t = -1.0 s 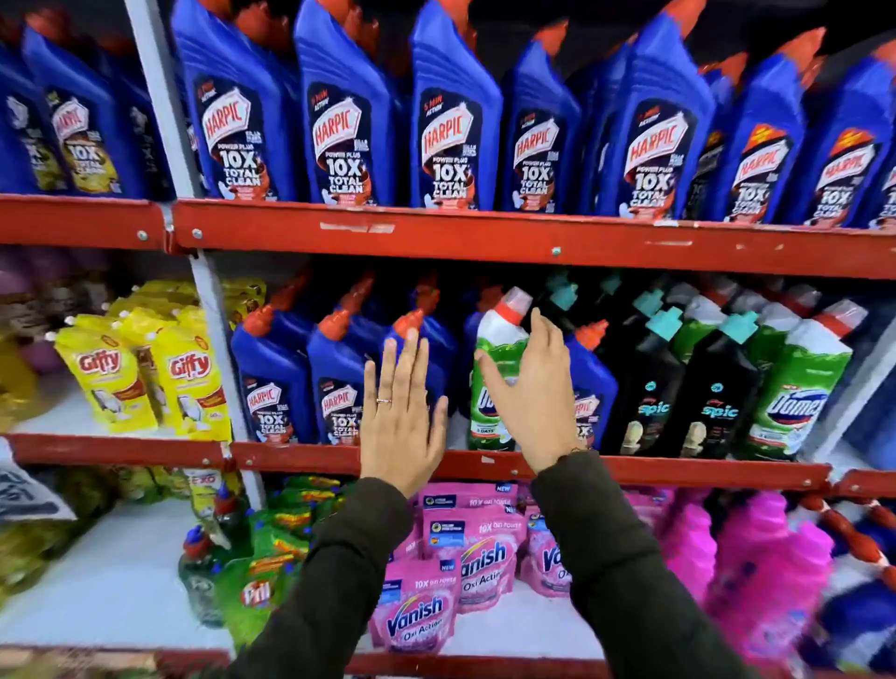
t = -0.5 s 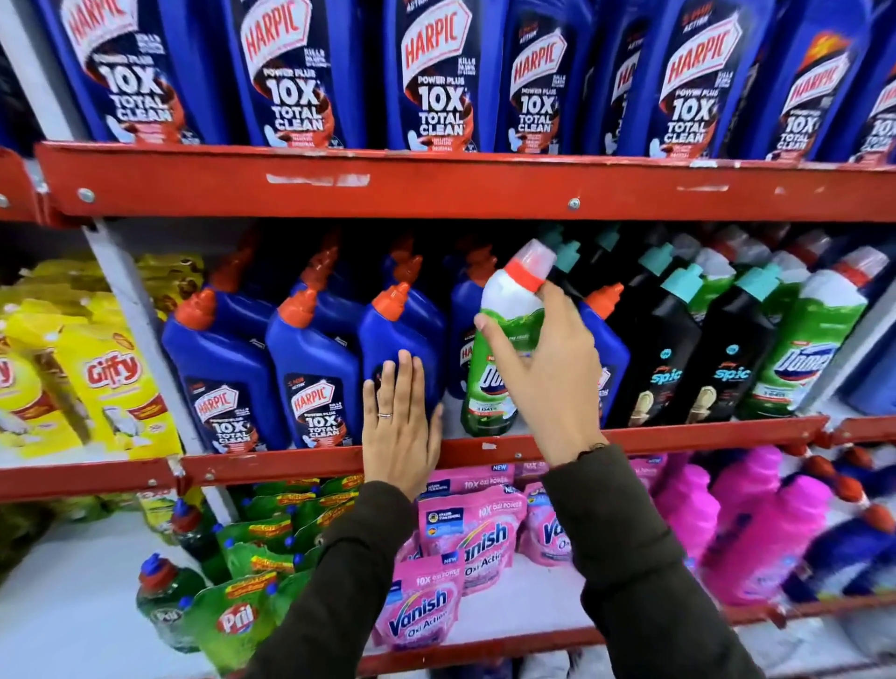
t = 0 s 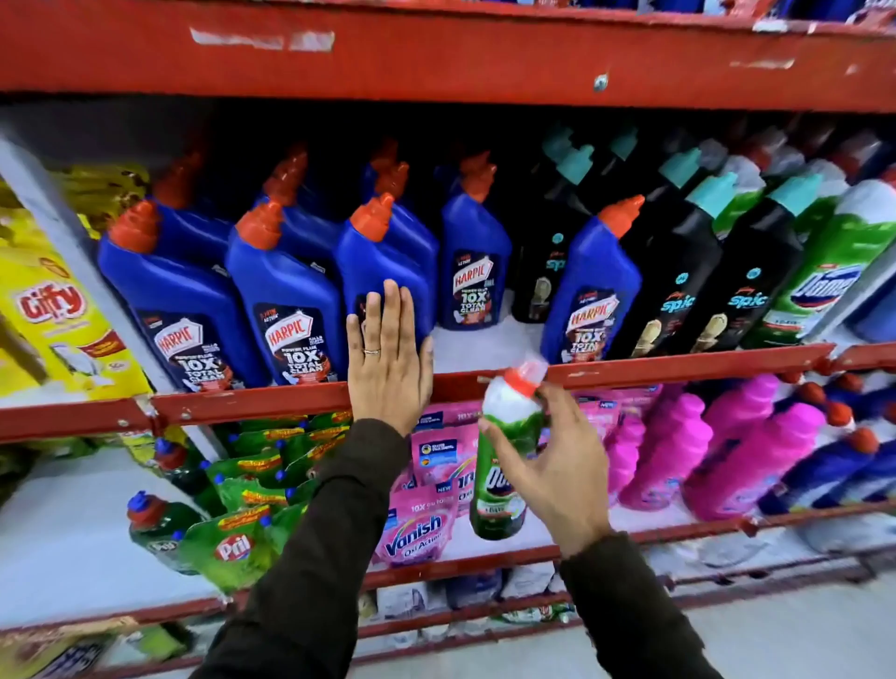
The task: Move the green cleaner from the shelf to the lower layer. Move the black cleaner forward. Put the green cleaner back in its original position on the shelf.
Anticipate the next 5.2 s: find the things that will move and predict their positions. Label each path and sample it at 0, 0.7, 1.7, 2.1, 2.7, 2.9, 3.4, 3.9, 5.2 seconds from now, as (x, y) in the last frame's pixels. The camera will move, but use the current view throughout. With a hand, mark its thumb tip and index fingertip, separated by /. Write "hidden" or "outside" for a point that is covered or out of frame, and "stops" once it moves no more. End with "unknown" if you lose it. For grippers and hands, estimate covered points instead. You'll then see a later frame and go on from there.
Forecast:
green Domex cleaner bottle: (505, 451) (507, 501) (508, 508) (508, 508) (508, 508) (508, 508) (508, 508) (508, 508) (571, 453)
blue Harpic cleaner bottle: (591, 291) (591, 291) (511, 296) (482, 298) (490, 299) stops
black Spic cleaner bottle: (748, 273) (748, 273) (748, 273) (748, 273) (737, 264) (740, 265) (731, 276) (585, 289) (584, 285)
right hand: (484, 420)/(522, 395) (484, 501)/(521, 459) (491, 254)/(540, 244) (448, 265)/(510, 229) (735, 225)/(802, 223) (743, 222)/(798, 219) (747, 190)/(810, 187) (564, 231)/(625, 215) (555, 448)/(598, 412)

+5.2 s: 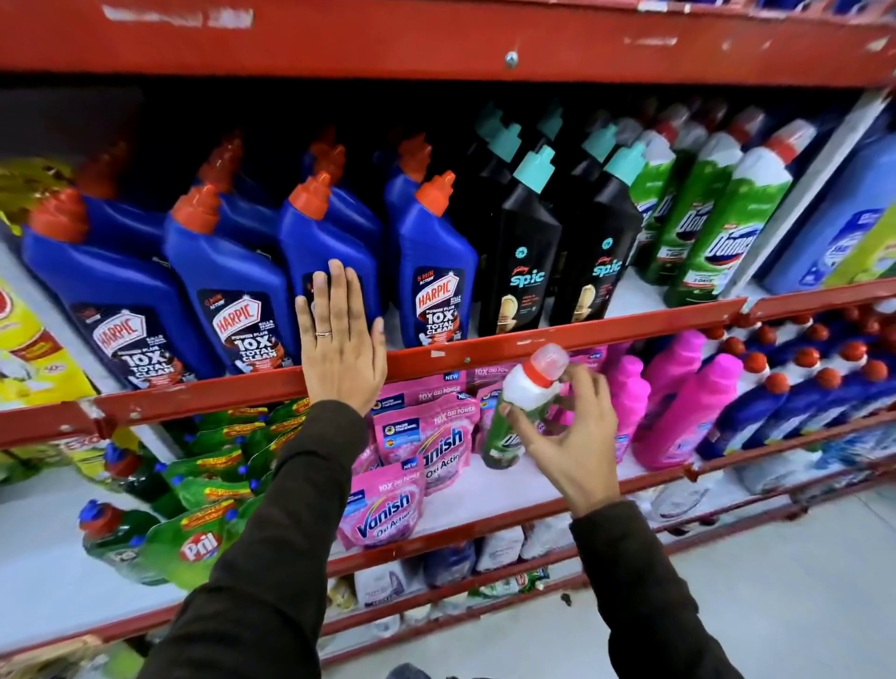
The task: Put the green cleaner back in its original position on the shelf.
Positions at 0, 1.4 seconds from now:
green Domex cleaner bottle: (519, 409) (677, 223)
right hand: (505, 407)/(543, 371) (661, 213)/(729, 174)

